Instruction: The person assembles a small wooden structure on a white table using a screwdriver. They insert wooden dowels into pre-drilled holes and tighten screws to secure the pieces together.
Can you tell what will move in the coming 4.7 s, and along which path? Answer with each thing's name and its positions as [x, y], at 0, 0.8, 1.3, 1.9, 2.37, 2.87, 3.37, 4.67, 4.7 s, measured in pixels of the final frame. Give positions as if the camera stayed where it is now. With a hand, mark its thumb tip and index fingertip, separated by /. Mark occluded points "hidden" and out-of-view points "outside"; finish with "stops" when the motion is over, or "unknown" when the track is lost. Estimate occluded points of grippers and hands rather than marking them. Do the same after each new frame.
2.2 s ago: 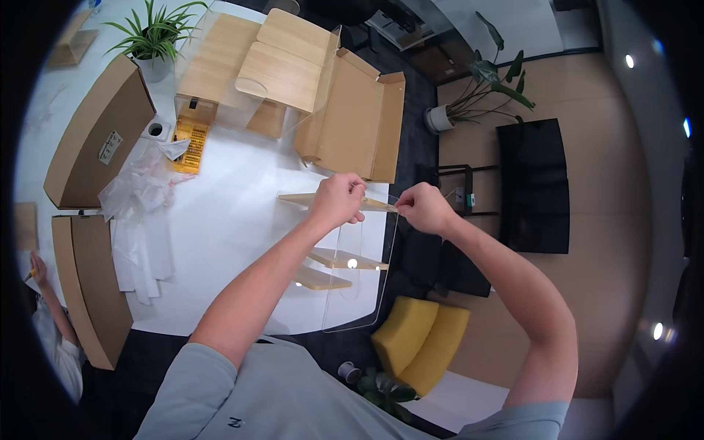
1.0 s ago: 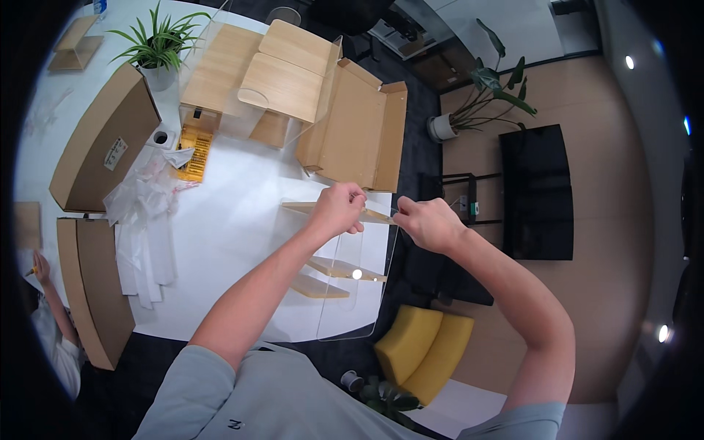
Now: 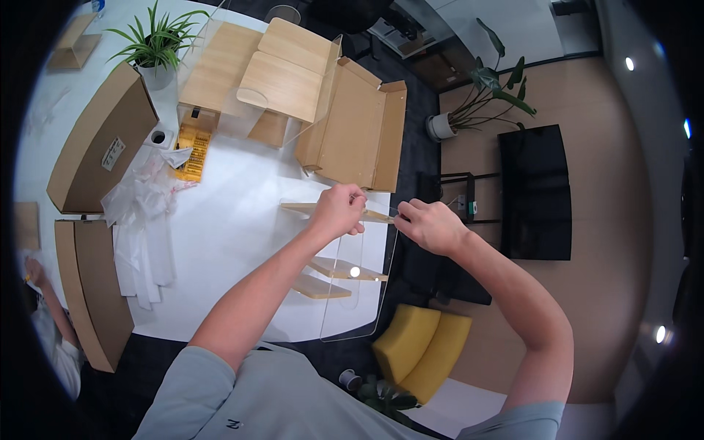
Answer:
small black-handled screwdriver: [398, 218] [397, 212] [399, 220] [397, 219] [399, 225] [397, 219] [400, 222] [377, 261] [378, 261]
left hand: [361, 199]/[363, 205] [362, 195]/[363, 200] [361, 200]/[364, 204] [361, 200]/[363, 204] [360, 205]/[363, 211] [361, 201]/[363, 207] [360, 200]/[361, 205] [312, 249]/[315, 254] [312, 248]/[315, 254]
right hand: [409, 226]/[406, 221] [408, 223]/[407, 218] [403, 221]/[399, 223] [404, 222]/[398, 216] [403, 227]/[397, 221] [409, 231]/[406, 228] [406, 222]/[402, 222] [368, 256]/[364, 262] [368, 256]/[363, 262]

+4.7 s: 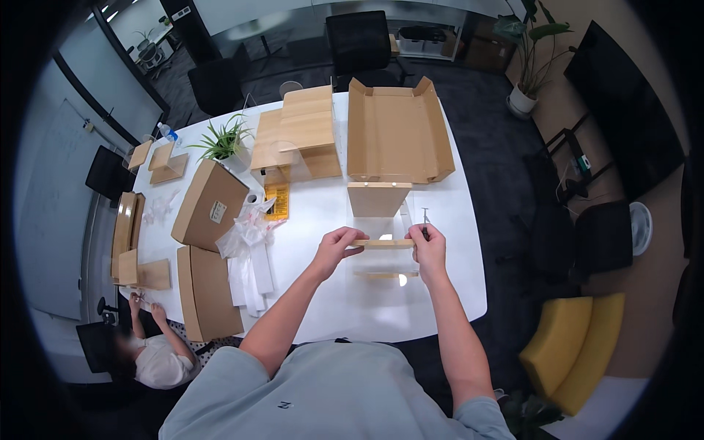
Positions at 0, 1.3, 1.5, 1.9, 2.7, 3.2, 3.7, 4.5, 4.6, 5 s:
wooden shelf unit with clear acrylic sides: [383, 238] [383, 237] [380, 236] [379, 235] [376, 228] [372, 233] [368, 235] stops
small black-handled screwdriver: [426, 230] [423, 237] [423, 232] [425, 229] [426, 189] [388, 170] [384, 172] [375, 165] stops
left hand: [354, 230]/[364, 237] [357, 249]/[360, 244] [357, 248]/[363, 244] [353, 240]/[363, 236] [366, 226]/[373, 231] [372, 230]/[376, 238] stops
right hand: [412, 226]/[411, 233] [420, 238]/[412, 245] [417, 235]/[409, 240] [417, 233]/[411, 239] [425, 196]/[425, 187] [397, 171]/[395, 168] [395, 169]/[389, 166] stops

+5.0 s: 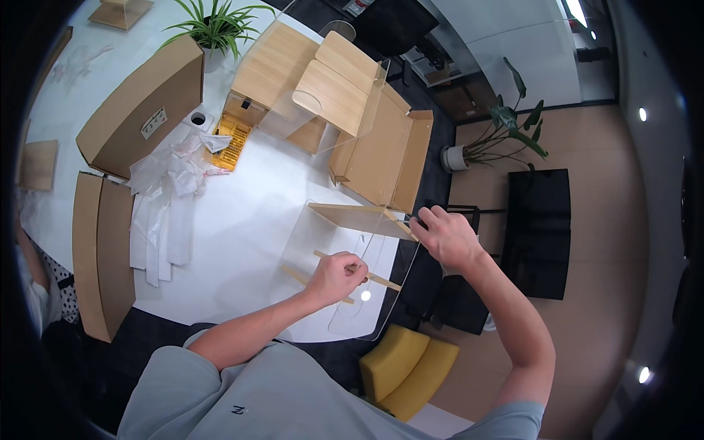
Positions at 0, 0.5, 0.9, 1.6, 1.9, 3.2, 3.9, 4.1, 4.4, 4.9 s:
wooden shelf unit with clear acrylic sides: [354, 265] [354, 265] [354, 265] [353, 267] [353, 267] [339, 276] stops
small black-handled screwdriver: [415, 220] [414, 221] [413, 221] [408, 226] [407, 228] [401, 242] [401, 233] stops
left hand: [366, 268]/[361, 275] [365, 268]/[361, 274] [366, 267]/[361, 274] [365, 271]/[360, 278] [364, 273]/[360, 278] [353, 274]/[350, 287] [355, 268]/[352, 280] stops
right hand: [425, 233]/[421, 225] [424, 234]/[421, 225] [423, 234]/[421, 226] [421, 234]/[422, 228] [426, 238]/[417, 229] [412, 245]/[407, 240] [408, 237]/[401, 233] [409, 235]/[402, 231] [410, 240]/[408, 235] [414, 239]/[412, 236]

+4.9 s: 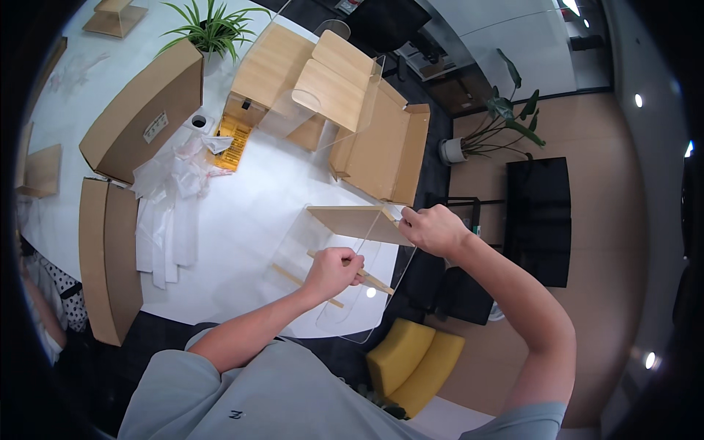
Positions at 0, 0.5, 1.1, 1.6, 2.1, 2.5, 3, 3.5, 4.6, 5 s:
small black-handled screwdriver: [404, 221] [402, 219] [404, 220] [403, 223] [403, 224] [428, 236] [423, 246] [415, 243] stops
right hand: [416, 229]/[414, 227] [414, 229]/[409, 223] [412, 227]/[412, 226] [408, 228]/[405, 226] [407, 229]/[404, 228] [434, 238]/[425, 233] [427, 248]/[421, 244] [424, 247]/[419, 243] [424, 246]/[417, 242] [423, 239]/[417, 238]

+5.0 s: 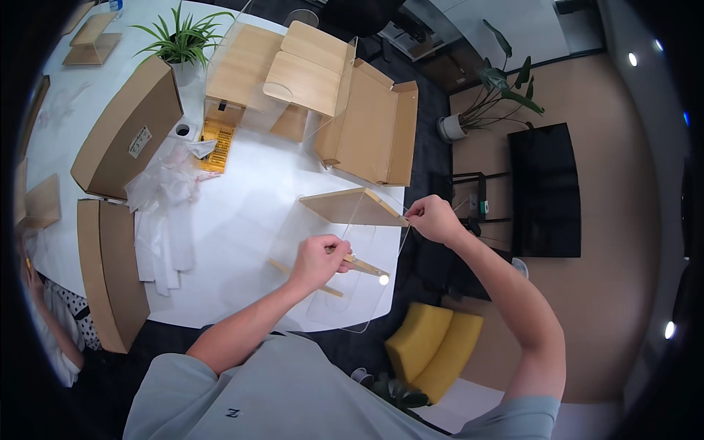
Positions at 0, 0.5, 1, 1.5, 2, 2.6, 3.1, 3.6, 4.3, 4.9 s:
small black-handled screwdriver: [409, 217] [380, 267] [371, 265] [367, 261] [365, 263] [365, 259] [374, 270] [373, 265] [369, 263] [367, 262]
left hand: [347, 244]/[348, 254] [349, 239]/[349, 250] [350, 239]/[350, 249] [353, 242]/[352, 254] [336, 254]/[352, 253] [337, 256]/[342, 248] [345, 264]/[347, 257] stops
right hand: [415, 216]/[409, 216] [383, 268]/[379, 266] [381, 269]/[379, 268] [377, 261]/[373, 261] [373, 263]/[370, 264] [373, 266]/[372, 262] [384, 274]/[378, 271] [388, 277]/[381, 268] [388, 274]/[382, 268] [376, 267]/[375, 265]

